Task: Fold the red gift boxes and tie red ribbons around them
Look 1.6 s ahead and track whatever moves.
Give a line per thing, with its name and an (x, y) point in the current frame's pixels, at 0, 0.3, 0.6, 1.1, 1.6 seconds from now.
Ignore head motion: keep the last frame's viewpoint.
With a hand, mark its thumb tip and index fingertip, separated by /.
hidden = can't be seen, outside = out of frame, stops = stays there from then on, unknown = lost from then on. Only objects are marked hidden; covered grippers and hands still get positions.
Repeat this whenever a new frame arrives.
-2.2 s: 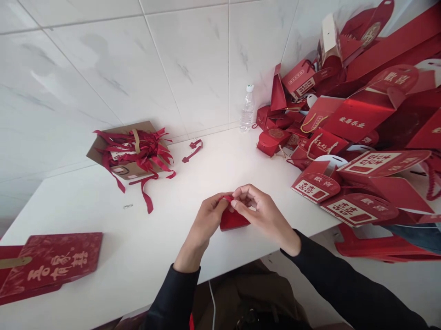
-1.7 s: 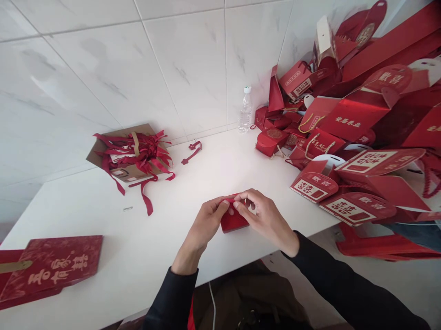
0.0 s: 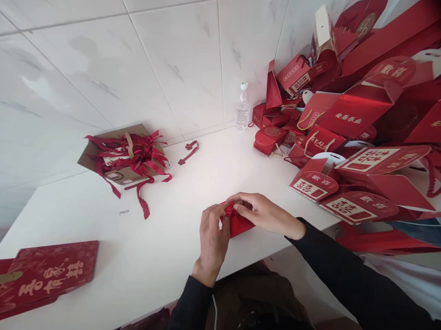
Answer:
red satin ribbon: (231, 212) (231, 213) (236, 214) (235, 216) (233, 221)
left hand: (224, 213)/(229, 209) (223, 215)/(229, 214) (224, 223)/(227, 224) (221, 230)/(220, 235) (223, 230)/(224, 233)
right hand: (234, 205)/(224, 205) (234, 205)/(233, 210) (245, 199)/(243, 202) (251, 199)/(249, 203) (235, 215)/(231, 216)

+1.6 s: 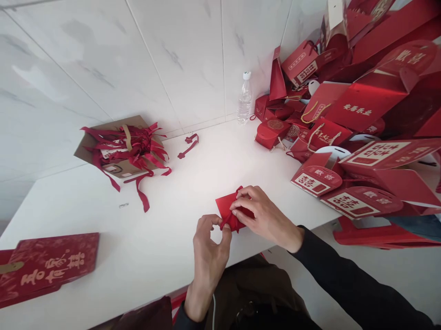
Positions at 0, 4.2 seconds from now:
small red gift box with gold cord handles: (271, 133) (243, 143)
left hand: (222, 225)/(223, 228) (148, 147)/(141, 146)
right hand: (235, 209)/(231, 210) (257, 137)/(254, 145)

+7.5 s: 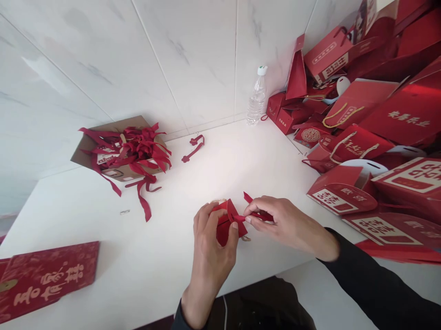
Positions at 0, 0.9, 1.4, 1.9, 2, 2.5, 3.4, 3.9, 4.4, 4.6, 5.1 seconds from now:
small red gift box with gold cord handles: (229, 222) (230, 222) (227, 230) (221, 234) (224, 236) (219, 243) (226, 240) (238, 239) stops
red satin ribbon: (252, 212) (250, 210) (228, 215) (233, 223) (235, 226) (249, 247) (244, 210) (227, 235) (216, 233) (231, 233) (234, 231)
left hand: (232, 222)/(231, 214) (226, 219)/(230, 220) (219, 222)/(225, 221) (223, 235)/(210, 215) (227, 235)/(214, 215) (152, 248)/(162, 258) (216, 239)/(214, 229) (198, 234)/(202, 238) (141, 245)/(139, 250) (170, 251)/(177, 255) (208, 229)/(210, 231)
right hand: (250, 217)/(245, 219) (242, 215)/(237, 214) (227, 217)/(219, 215) (228, 223)/(230, 230) (227, 224)/(230, 233) (233, 212)/(234, 223) (221, 229)/(224, 239) (233, 224)/(232, 227) (256, 225)/(252, 215) (257, 229)/(254, 227) (265, 231)/(258, 225)

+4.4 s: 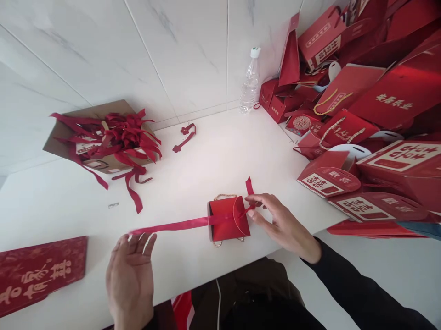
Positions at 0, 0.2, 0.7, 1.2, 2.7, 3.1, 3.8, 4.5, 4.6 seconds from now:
red satin ribbon: (210, 220) (225, 219) (228, 217) (224, 210) (231, 224) (232, 232) (235, 227) (237, 233) (237, 233)
left hand: (132, 237)/(129, 242) (163, 241)/(171, 245) (202, 216)/(204, 219) (208, 212)/(207, 211) (227, 218)/(233, 213) (231, 221)/(238, 208) (189, 233)/(208, 231) (216, 231)/(224, 229) (215, 235)/(223, 231)
right hand: (249, 210)/(245, 201) (251, 214)/(247, 213) (258, 215)/(251, 210) (245, 200)/(245, 196) (238, 209)/(226, 210) (237, 211)/(237, 217) (276, 212)/(276, 214) (259, 216)/(255, 227) (259, 214)/(257, 225)

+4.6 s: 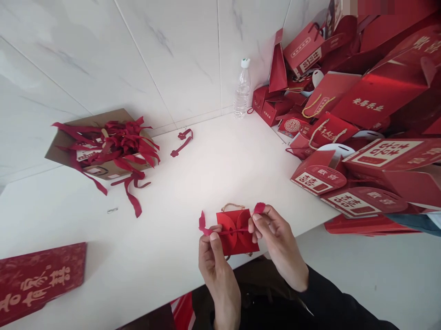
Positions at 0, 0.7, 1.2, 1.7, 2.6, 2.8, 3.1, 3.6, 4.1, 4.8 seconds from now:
red satin ribbon: (233, 230) (233, 219) (234, 222) (234, 221) (233, 224) (234, 220) (233, 225) (231, 222) (233, 226) (236, 230)
left hand: (212, 233)/(221, 230) (229, 225)/(229, 232) (226, 224)/(228, 221) (233, 222)/(236, 220) (240, 222)/(244, 239) (233, 215)/(240, 241) (229, 212)/(242, 218) (236, 220)/(242, 223) (229, 231)/(236, 221) (228, 234)/(235, 231)
right hand: (253, 211)/(252, 222) (250, 217)/(247, 211) (248, 227)/(240, 224) (246, 218)/(237, 218) (240, 218)/(236, 220) (240, 215)/(239, 220) (243, 230)/(239, 234) (242, 233)/(240, 235) (240, 226)/(233, 221) (241, 225)/(240, 231)

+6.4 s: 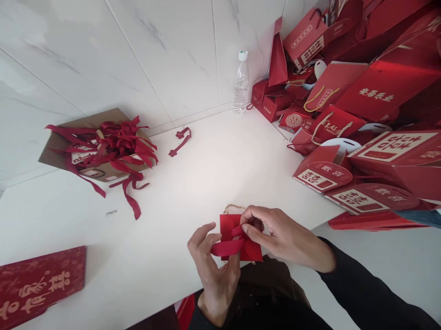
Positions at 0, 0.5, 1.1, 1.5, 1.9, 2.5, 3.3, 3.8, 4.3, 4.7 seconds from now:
small red gift box with gold cord handles: (241, 237) (241, 237) (241, 237) (241, 237) (241, 237) (241, 237) (240, 246) (246, 251) (251, 259) (247, 256)
red satin ribbon: (234, 241) (239, 236) (245, 234) (243, 235) (240, 237) (236, 240) (238, 243) (235, 248) (248, 247) (246, 246)
left hand: (231, 237)/(221, 234) (228, 240)/(232, 240) (221, 256)/(224, 256) (230, 248)/(233, 248) (225, 245)/(224, 243) (224, 246)/(218, 237) (219, 252)/(214, 247) (224, 253)/(216, 245) (230, 254)/(228, 251) (219, 261)/(223, 252)
right hand: (242, 226)/(244, 232) (246, 222)/(249, 228) (259, 214)/(263, 221) (255, 245)/(248, 241) (253, 251)/(252, 255) (243, 228)/(239, 224) (253, 221)/(252, 224) (246, 239)/(240, 243) (263, 237)/(257, 225) (265, 238)/(262, 225)

